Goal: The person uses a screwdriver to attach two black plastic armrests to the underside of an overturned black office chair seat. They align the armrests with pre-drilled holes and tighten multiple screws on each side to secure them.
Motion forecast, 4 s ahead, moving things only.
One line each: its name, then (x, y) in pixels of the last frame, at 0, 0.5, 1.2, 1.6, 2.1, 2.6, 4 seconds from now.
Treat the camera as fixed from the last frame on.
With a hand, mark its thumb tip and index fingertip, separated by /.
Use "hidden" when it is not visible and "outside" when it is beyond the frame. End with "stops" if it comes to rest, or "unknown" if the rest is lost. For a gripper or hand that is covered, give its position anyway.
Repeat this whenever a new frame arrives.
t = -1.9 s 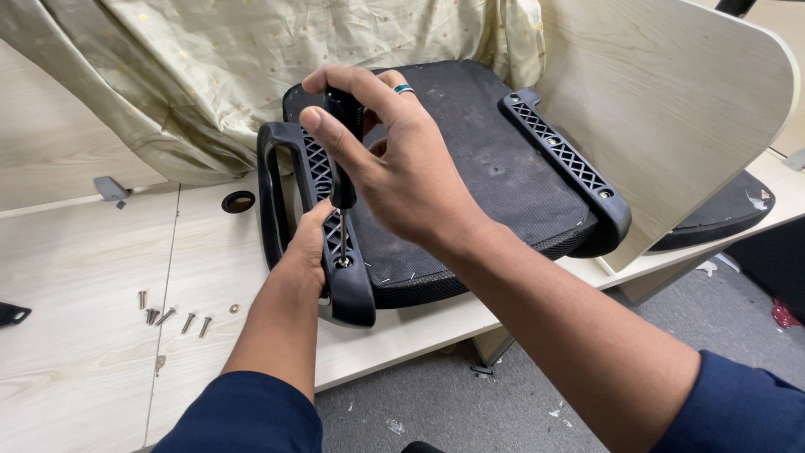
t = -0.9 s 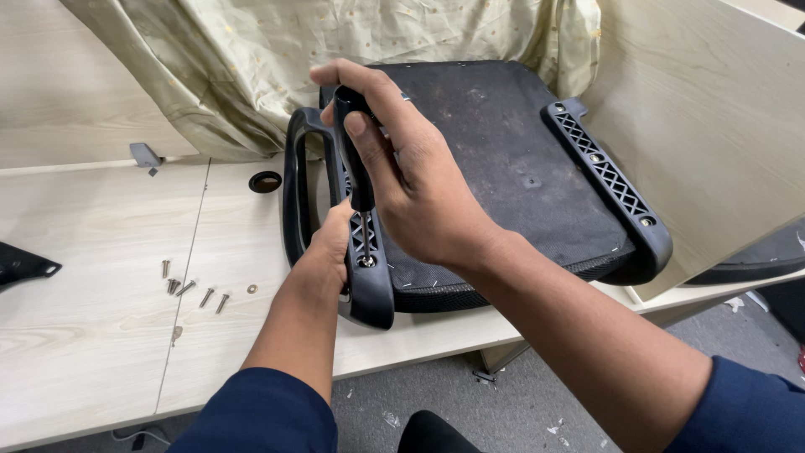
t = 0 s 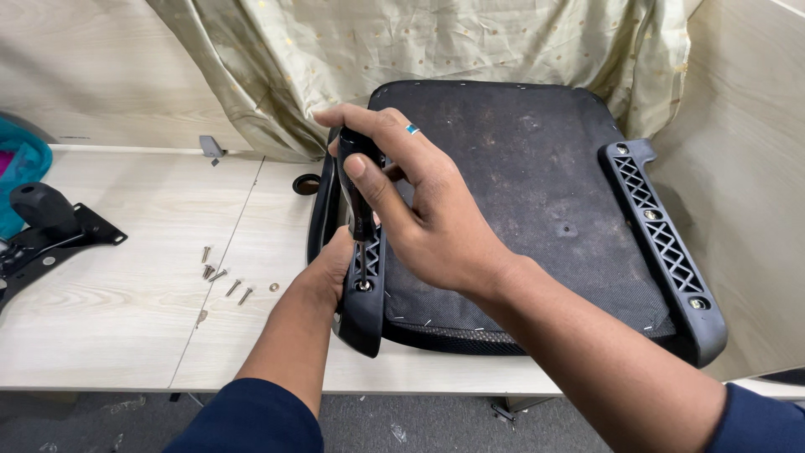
black-handled screwdriver: (361, 211) (370, 211) (417, 188) (428, 186) (466, 258) (396, 257) (374, 265)
black plastic armrest: (357, 234) (364, 237) (368, 225) (368, 226) (366, 223) stops
left hand: (388, 212)/(399, 233) (381, 206)/(402, 229) (380, 213)/(387, 232) (383, 211)/(391, 231) (381, 211)/(392, 228) (377, 208)/(392, 229) (377, 205)/(378, 228)
right hand: (339, 162)/(318, 116) (351, 189)/(334, 136) (429, 143)/(431, 64) (459, 133)/(469, 80) (424, 196)/(436, 175) (365, 283)/(377, 266) (356, 284)/(377, 273)

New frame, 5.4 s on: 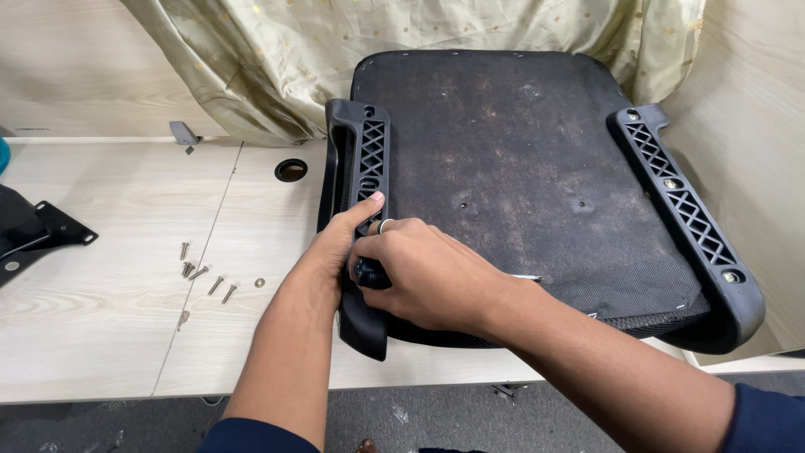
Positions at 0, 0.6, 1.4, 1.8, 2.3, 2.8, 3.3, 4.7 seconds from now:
right hand: (369, 292)/(367, 278) (367, 287)/(392, 282) (374, 297)/(363, 279) (364, 288)/(362, 273) (371, 299)/(357, 273) (362, 284)/(384, 273) (376, 289)/(369, 275) (381, 293)/(372, 279)

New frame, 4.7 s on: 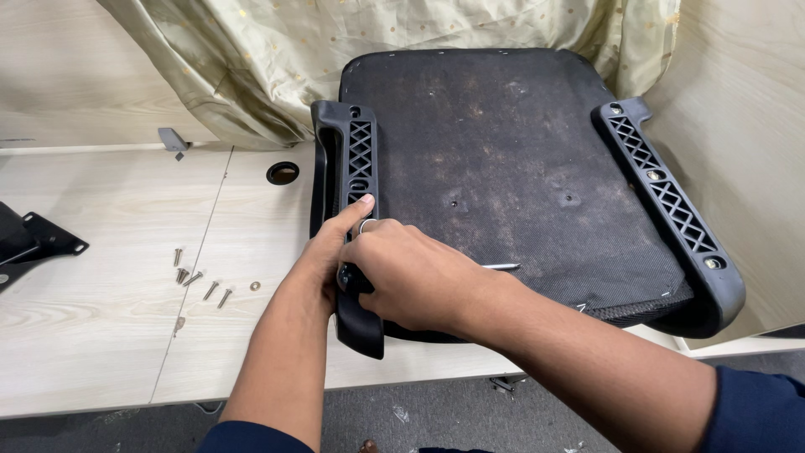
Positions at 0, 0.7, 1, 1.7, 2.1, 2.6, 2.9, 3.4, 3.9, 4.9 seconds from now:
black-handled screwdriver: (356, 278) (356, 268) (358, 268) (376, 257) (390, 249) (403, 238) (411, 234) (420, 231) (427, 233) (440, 218)
black plastic armrest: (356, 208) (355, 209) (357, 209) (357, 214) (362, 215) (359, 221) (361, 223) (355, 237) stops
silver screw: hidden hidden hidden (362, 283) (375, 272) (391, 261) (399, 256) (409, 251) (416, 252) (417, 238)
left hand: (367, 201)/(363, 236) (366, 201)/(371, 238) (368, 198)/(370, 236) (369, 205)/(386, 233) (377, 217)/(382, 248) (383, 225)/(389, 254) (388, 226)/(398, 251) (381, 253)/(380, 273) (386, 255)/(371, 276) (393, 242)/(348, 214)
right hand: (371, 294)/(362, 280) (354, 288)/(374, 280) (364, 287)/(373, 282) (373, 279)/(380, 280) (387, 265)/(383, 263) (400, 256)/(391, 240) (402, 248)/(401, 238) (411, 245)/(413, 242) (417, 246)/(419, 242) (423, 228)/(425, 224)

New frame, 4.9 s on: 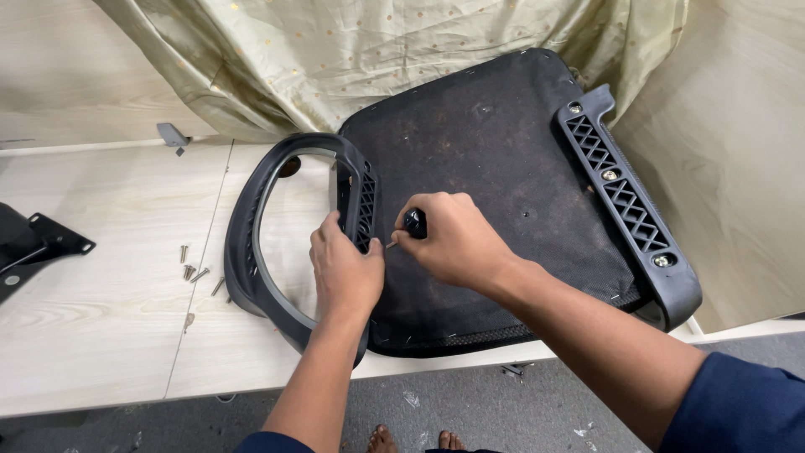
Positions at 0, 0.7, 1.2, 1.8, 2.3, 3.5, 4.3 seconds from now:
black-handled screwdriver: (415, 223) (421, 215) (388, 232) (375, 209) (382, 206) (445, 271) (484, 222)
black plastic armrest: (337, 233) (346, 240) (339, 252) (336, 251) (333, 242) (334, 225) (334, 225)
silver screw: (391, 244) (404, 245) (311, 235) (186, 281) (198, 280) hidden (251, 231)
left hand: (375, 241)/(330, 214) (398, 246)/(401, 234) (313, 244)/(316, 234) (207, 292)/(211, 298) (215, 297)/(215, 300) (207, 263)/(208, 250) (391, 198)/(394, 195)
right hand: (397, 234)/(401, 229) (396, 229)/(409, 231) (367, 248)/(379, 251) (353, 212)/(382, 207) (360, 208)/(390, 208) (393, 225)/(422, 205) (463, 181)/(485, 157)

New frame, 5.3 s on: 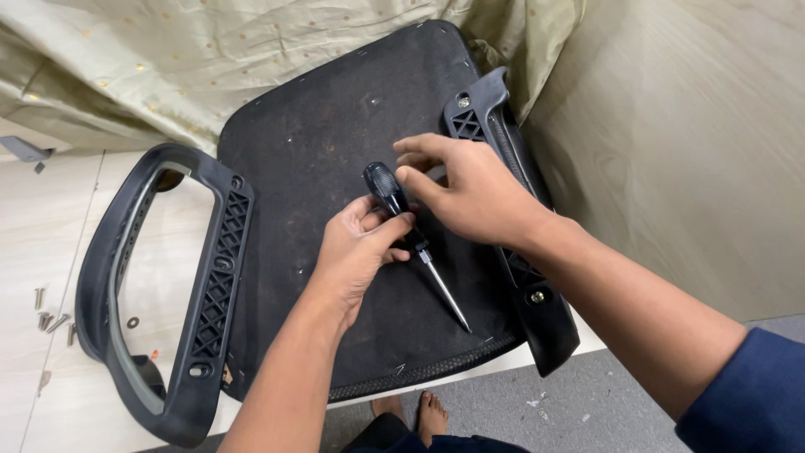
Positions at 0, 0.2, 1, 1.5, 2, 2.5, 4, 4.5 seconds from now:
black-handled screwdriver: (409, 233) (394, 223) (365, 153) (381, 123) (378, 105) (381, 77) (425, 11) (423, 10)
black plastic armrest: (509, 245) (504, 231) (510, 217) (499, 213) stops
black office chair seat: (365, 214) (365, 214) (369, 233) (376, 225) (387, 223) stops
left hand: (412, 213)/(409, 198) (389, 201)/(385, 196) (358, 135)/(332, 135) (372, 107)/(337, 111) (373, 86)/(333, 93) (384, 57)/(337, 60) (438, 12)/outside (435, 13)/outside
right hand: (408, 176)/(403, 148) (456, 162)/(476, 110) (472, 146)/(490, 167) (471, 146)/(499, 158) (473, 147)/(510, 158) (473, 145)/(503, 160) (459, 135)/(504, 82) (460, 134)/(506, 82)

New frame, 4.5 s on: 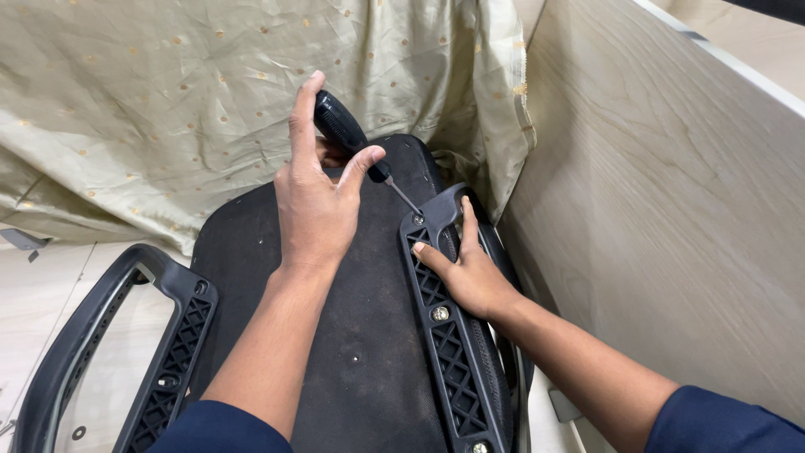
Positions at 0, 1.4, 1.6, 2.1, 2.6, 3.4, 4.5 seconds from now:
black-handled screwdriver: (366, 154) (368, 152) (361, 161) (369, 164) (370, 167) (371, 164) (368, 181)
left hand: (381, 153)/(314, 76) (362, 134)/(337, 75) (341, 152)/(322, 99) (372, 169)/(365, 141) (367, 178)/(363, 148) (361, 189)/(351, 132) (367, 176)/(333, 175)

